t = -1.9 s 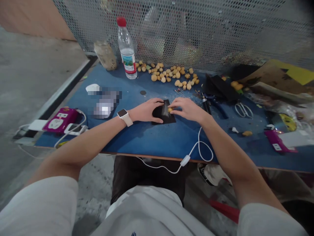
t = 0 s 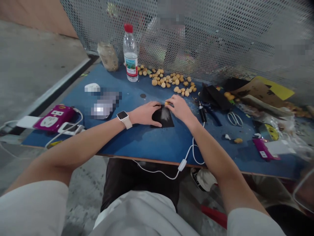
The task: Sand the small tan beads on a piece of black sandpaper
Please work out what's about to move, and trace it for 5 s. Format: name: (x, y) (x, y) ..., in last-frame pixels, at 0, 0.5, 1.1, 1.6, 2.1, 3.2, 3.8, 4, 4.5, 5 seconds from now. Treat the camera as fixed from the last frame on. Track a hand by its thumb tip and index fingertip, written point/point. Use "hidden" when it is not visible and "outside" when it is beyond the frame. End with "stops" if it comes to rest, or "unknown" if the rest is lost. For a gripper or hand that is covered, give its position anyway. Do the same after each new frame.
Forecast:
small tan bead: (166, 104) (166, 103) (169, 107) (169, 109) (173, 95) (170, 102) (166, 105) (169, 111) (168, 106) (168, 107)
right hand: (165, 105)/(163, 104) (166, 106)/(164, 104) (168, 108)/(165, 108) (170, 109)/(167, 109) (174, 95)/(169, 91) (167, 101)/(165, 99) (165, 106)/(163, 106) (164, 111)/(163, 110) (165, 108)/(165, 108) (164, 108)/(165, 108)

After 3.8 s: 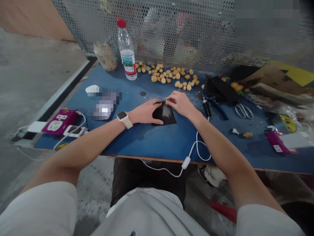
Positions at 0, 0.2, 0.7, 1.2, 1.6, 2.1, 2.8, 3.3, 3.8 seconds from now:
small tan bead: (168, 102) (171, 107) (169, 102) (169, 103) (170, 105) (172, 106) (173, 109) (171, 106) (173, 113)
right hand: (166, 103)/(164, 103) (166, 107)/(165, 107) (167, 104)/(166, 104) (166, 105)/(167, 105) (166, 105)/(167, 106) (166, 106)/(168, 107) (166, 109)/(169, 110) (167, 109)/(169, 109) (168, 114)/(169, 113)

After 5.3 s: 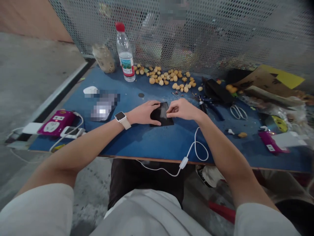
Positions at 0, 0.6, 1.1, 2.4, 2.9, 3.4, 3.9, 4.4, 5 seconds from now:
small tan bead: (168, 113) (166, 104) (165, 104) (163, 104) (165, 108) (165, 104) (165, 106) (162, 111) (165, 105)
right hand: (164, 115)/(165, 114) (162, 106)/(163, 105) (162, 106)/(163, 105) (161, 106)/(160, 106) (162, 109)/(161, 108) (162, 108)/(163, 107) (161, 110)/(163, 108) (161, 112)/(161, 111) (159, 108)/(161, 107)

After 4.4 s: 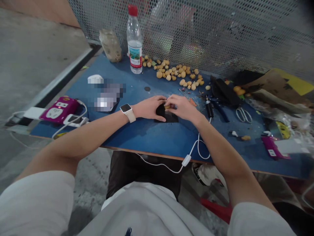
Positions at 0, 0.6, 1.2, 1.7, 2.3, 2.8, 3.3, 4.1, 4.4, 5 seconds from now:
black sandpaper sheet: (167, 113) (167, 111) (167, 111) (167, 110) (167, 110) (167, 110) (167, 110) (163, 96) (167, 61) (167, 64)
small tan bead: (167, 107) (170, 100) (168, 103) (173, 103) (171, 103) (179, 96) (178, 96) (187, 84) (199, 81) (200, 80)
left hand: (166, 121)/(167, 103) (166, 120)/(167, 101) (165, 120)/(168, 102) (166, 120)/(167, 101) (165, 121)/(167, 102) (164, 118)/(171, 109) (164, 118)/(170, 109) (155, 94)/(159, 87) (165, 60)/(162, 63) (174, 71)/(167, 74)
right hand: (166, 108)/(166, 107) (164, 104)/(166, 102) (166, 105)/(166, 105) (168, 107)/(170, 107) (168, 106)/(169, 105) (174, 97)/(177, 97) (172, 96)/(175, 97) (185, 83)/(185, 81) (196, 75)/(195, 73) (196, 74)/(198, 71)

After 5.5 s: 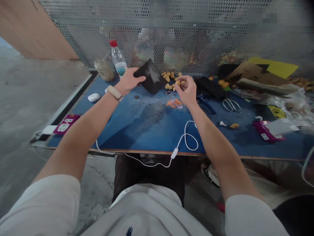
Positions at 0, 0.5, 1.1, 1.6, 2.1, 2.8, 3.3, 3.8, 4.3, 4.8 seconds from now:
black sandpaper sheet: (150, 77) (156, 107) (162, 116) stops
small tan bead: (178, 83) (161, 99) (160, 107) (163, 106) (162, 105) (162, 103) (161, 103) (157, 106) (161, 102) (162, 104)
left hand: (148, 78)/(143, 78) (153, 106)/(151, 101) (155, 112)/(154, 107) (156, 116)/(153, 107) (156, 116)/(152, 108) (157, 116)/(152, 108) (158, 117)/(152, 109) stops
right hand: (171, 83)/(174, 79) (158, 101)/(157, 98) (156, 109)/(157, 107) (158, 108)/(158, 106) (157, 107)/(157, 106) (158, 105)/(158, 105) (158, 105)/(158, 105) (156, 106)/(156, 106) (157, 105)/(158, 105) (158, 105)/(159, 104)

